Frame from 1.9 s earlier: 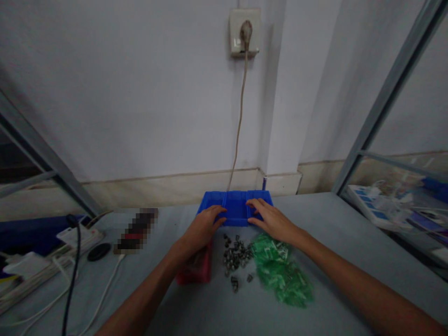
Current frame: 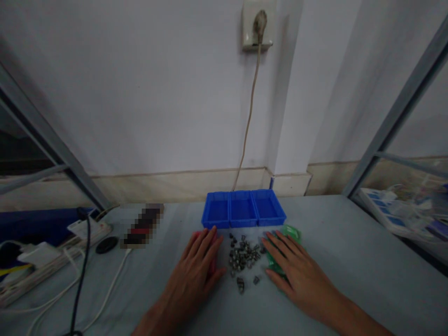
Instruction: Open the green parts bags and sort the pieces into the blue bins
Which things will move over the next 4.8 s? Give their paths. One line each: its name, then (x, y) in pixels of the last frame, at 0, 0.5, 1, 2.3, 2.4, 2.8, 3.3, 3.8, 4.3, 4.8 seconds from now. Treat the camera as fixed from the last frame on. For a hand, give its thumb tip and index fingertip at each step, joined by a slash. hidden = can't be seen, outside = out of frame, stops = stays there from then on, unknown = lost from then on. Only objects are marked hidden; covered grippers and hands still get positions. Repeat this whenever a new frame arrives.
small pink zip bag of metal parts: hidden hidden (203, 254) (241, 219) (243, 223) (245, 231) (243, 233) (241, 229) (236, 228) (247, 231)
left hand: (224, 268)/(224, 238) (221, 276)/(224, 236) (205, 259)/(215, 245) (235, 222)/(238, 227) (236, 226)/(238, 229) (239, 228)/(240, 240) (235, 223)/(230, 239) (231, 217)/(227, 235) (231, 218)/(233, 235) (237, 231)/(235, 208)
right hand: (268, 271)/(261, 241) (263, 264)/(259, 225) (245, 245)/(241, 232) (254, 216)/(254, 227) (251, 220)/(252, 225) (252, 221)/(255, 224) (251, 224)/(257, 225) (255, 225)/(245, 222) (249, 232)/(244, 234) (250, 222)/(249, 231)

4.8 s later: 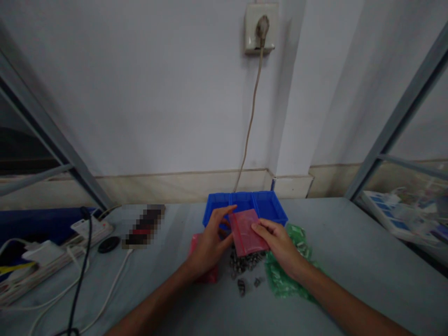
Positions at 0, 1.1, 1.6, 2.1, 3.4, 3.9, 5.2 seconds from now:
small pink zip bag of metal parts: (248, 232) (247, 222) (247, 230) (240, 221) (249, 229) (243, 222) (243, 226)
left hand: (238, 232)/(236, 210) (233, 224)/(245, 230) (236, 231)/(241, 221) (234, 223)/(238, 224) (230, 225)/(239, 220) (237, 226)/(237, 230) (236, 225)/(233, 235)
right hand: (251, 223)/(250, 232) (254, 220)/(253, 223) (253, 222)/(254, 228) (254, 220)/(253, 224) (254, 221)/(257, 227) (258, 218)/(254, 227) (254, 225)/(253, 224)

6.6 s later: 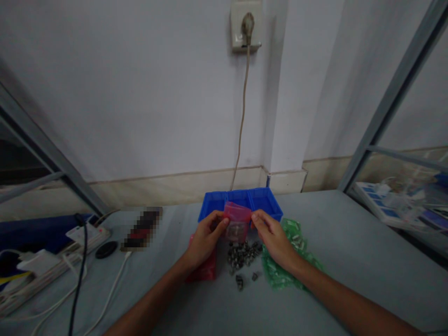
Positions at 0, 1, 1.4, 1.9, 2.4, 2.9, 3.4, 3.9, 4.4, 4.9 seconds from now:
small pink zip bag of metal parts: (237, 222) (238, 225) (238, 225) (239, 227) (239, 227) (239, 228) (238, 226) (236, 225) (239, 220) (245, 228)
left hand: (229, 219)/(232, 220) (230, 221)/(231, 223) (230, 221)/(230, 225) (231, 223)/(231, 227) (232, 222)/(231, 229) (232, 223)/(230, 229) (231, 222)/(230, 228) (227, 219)/(225, 206) (232, 223)/(233, 231) (229, 219)/(230, 237)
right hand: (252, 215)/(250, 226) (248, 221)/(248, 219) (248, 221)/(249, 219) (248, 220)/(247, 222) (248, 220)/(248, 220) (247, 223)/(245, 223) (248, 222)/(247, 222) (249, 226)/(243, 220) (251, 218)/(251, 222) (252, 217)/(255, 212)

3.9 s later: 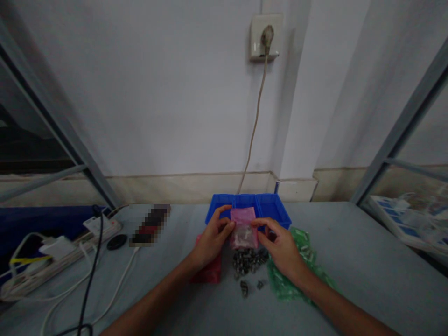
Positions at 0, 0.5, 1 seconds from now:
small pink zip bag of metal parts: (244, 229) (247, 224) (252, 233)
left hand: (236, 222)/(233, 209) (241, 227)/(240, 235) (237, 223)/(238, 240)
right hand: (257, 232)/(251, 225) (259, 223)/(259, 228) (260, 222)/(263, 218)

